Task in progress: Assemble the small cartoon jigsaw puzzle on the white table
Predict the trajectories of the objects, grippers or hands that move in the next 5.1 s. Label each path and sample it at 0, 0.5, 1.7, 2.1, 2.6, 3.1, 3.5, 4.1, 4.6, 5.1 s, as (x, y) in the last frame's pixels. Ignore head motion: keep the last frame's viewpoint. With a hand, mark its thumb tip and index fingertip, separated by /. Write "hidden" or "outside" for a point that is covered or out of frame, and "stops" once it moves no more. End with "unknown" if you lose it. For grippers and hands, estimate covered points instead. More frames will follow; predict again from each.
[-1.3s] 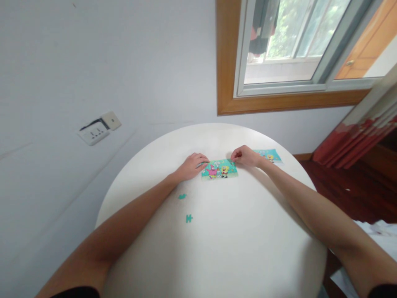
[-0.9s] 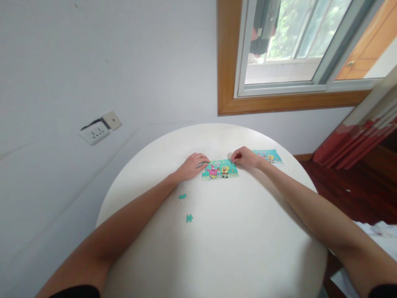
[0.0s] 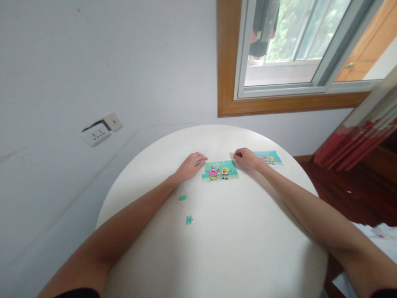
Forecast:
teal puzzle piece: (182, 198) (182, 198) (201, 166) (203, 167) (205, 166) (205, 166) (204, 166) hidden hidden hidden
teal puzzle piece: (189, 220) (189, 220) (189, 220) (189, 220) (189, 220) (189, 220) (189, 220) (197, 215) (203, 211) (215, 166)
left hand: (205, 162)/(209, 161) (184, 191)/(183, 186) (199, 166)/(201, 167) (204, 170)/(203, 169) (205, 169)/(205, 170) (204, 169)/(203, 169) (203, 168)/(201, 170) (205, 165)/(202, 169) (205, 165)/(203, 168) (212, 169)/(215, 167)
right hand: (236, 157)/(234, 160) (236, 158)/(234, 161) (237, 158)/(235, 162) (236, 158)/(234, 162) (235, 158)/(235, 161) (236, 159)/(234, 161) (236, 153)/(235, 156) (193, 228)/(186, 228) (205, 215)/(204, 217) (216, 170)/(218, 165)

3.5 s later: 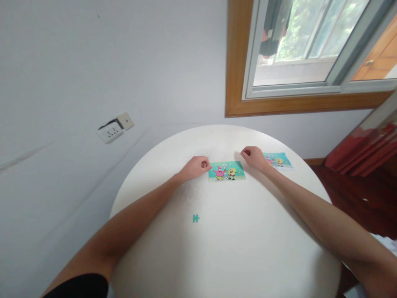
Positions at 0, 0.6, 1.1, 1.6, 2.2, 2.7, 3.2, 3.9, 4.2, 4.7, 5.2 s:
teal puzzle piece: (196, 219) (203, 214) (209, 210) (222, 165) (220, 170) (215, 166) (211, 166) (211, 167) (211, 166) (211, 167) hidden
left hand: (210, 168)/(207, 170) (211, 164)/(209, 168) (211, 164)/(209, 167) (218, 168)/(221, 166) (220, 174)/(221, 171) (213, 168)/(214, 165) (210, 168)/(210, 166) (210, 168)/(211, 167) (206, 165)/(211, 165) (204, 165)/(212, 167) (203, 166)/(214, 169)
right hand: (243, 153)/(242, 157) (199, 226)/(192, 225) (211, 214)/(210, 215) (223, 170)/(224, 165) (220, 173)/(221, 163) (224, 167)/(223, 163) (225, 166)/(223, 165) stops

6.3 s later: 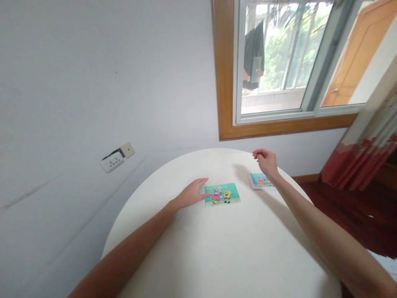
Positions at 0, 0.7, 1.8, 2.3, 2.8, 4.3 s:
cartoon jigsaw puzzle: (222, 195) (250, 206) (284, 195) (284, 195) (284, 195) (236, 211)
cartoon reference picture card: (262, 180) (264, 176) (265, 170) stops
left hand: (208, 195)/(209, 179) (234, 222)/(238, 200) (220, 195)/(216, 179) (219, 203)/(217, 189) (218, 203)/(217, 189) (230, 232)/(232, 201)
right hand: (258, 156)/(252, 154) (273, 183)/(266, 177) (225, 189)/(224, 176) (221, 202)/(220, 189) (221, 201)/(220, 188) (264, 169)/(275, 167)

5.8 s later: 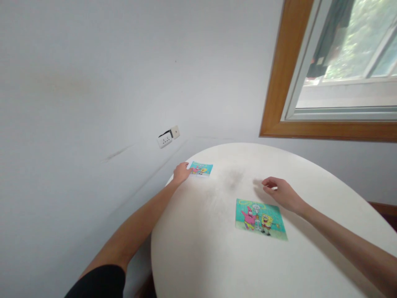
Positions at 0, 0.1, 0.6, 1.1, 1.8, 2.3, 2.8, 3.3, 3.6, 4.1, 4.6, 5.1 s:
cartoon jigsaw puzzle: (260, 219) (260, 219) (261, 220) (254, 221) (254, 211) (252, 202) (255, 198) (252, 202) (252, 202) (247, 198) (251, 201) (252, 201)
left hand: (192, 169)/(190, 165) (192, 168)/(188, 163) (251, 239)/(254, 202) (249, 238)/(250, 206) (257, 222)/(258, 199) (248, 197)/(252, 199) (248, 190)/(253, 191) (247, 185)/(248, 181) (247, 182)/(250, 181) (248, 190)/(249, 184) (246, 184)/(247, 179) (247, 187)/(246, 184)
right hand: (264, 187)/(262, 186) (267, 191)/(265, 188) (272, 235)/(263, 205) (261, 213)/(262, 209) (255, 196)/(256, 198) (248, 211)/(249, 195) (256, 193)/(254, 195) (257, 189)/(256, 195) (260, 196)/(252, 192) (251, 209)/(249, 203) (261, 189)/(255, 189) (261, 183)/(258, 183)

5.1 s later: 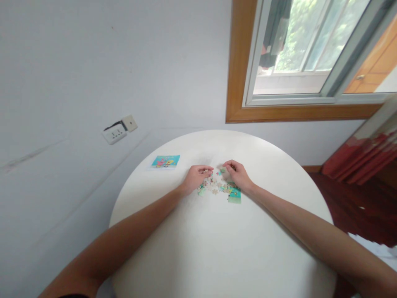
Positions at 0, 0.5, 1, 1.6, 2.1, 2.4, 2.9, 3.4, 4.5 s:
left hand: (214, 173)/(214, 170) (210, 175)/(214, 170) (203, 186)/(212, 183) (203, 177)/(204, 170) (203, 173)/(204, 168) (202, 173)/(204, 168) (201, 168)/(204, 171) (204, 172)/(206, 175) (203, 173)/(209, 170)
right hand: (226, 166)/(224, 167) (225, 166)/(223, 164) (235, 205)/(227, 184) (228, 197)/(230, 185) (231, 196)/(228, 188) (230, 194)/(225, 189) (227, 186)/(222, 186) (230, 175)/(224, 174) (233, 168)/(232, 173)

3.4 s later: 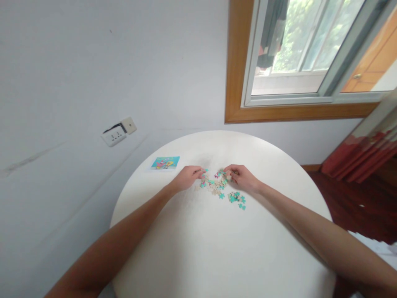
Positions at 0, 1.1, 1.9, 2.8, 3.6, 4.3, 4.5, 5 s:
left hand: (204, 172)/(206, 176) (203, 173)/(208, 171) (217, 179)/(216, 174) (203, 170)/(205, 170) (218, 186)/(222, 185) (230, 201)/(234, 196) (228, 203)/(228, 196) (224, 205)/(226, 196)
right hand: (230, 175)/(224, 174) (232, 168)/(231, 173) (222, 177)/(223, 183) (240, 176)/(228, 171) (232, 199)/(229, 196) (239, 178)/(231, 174) (242, 170)/(236, 170) (232, 199)/(231, 195)

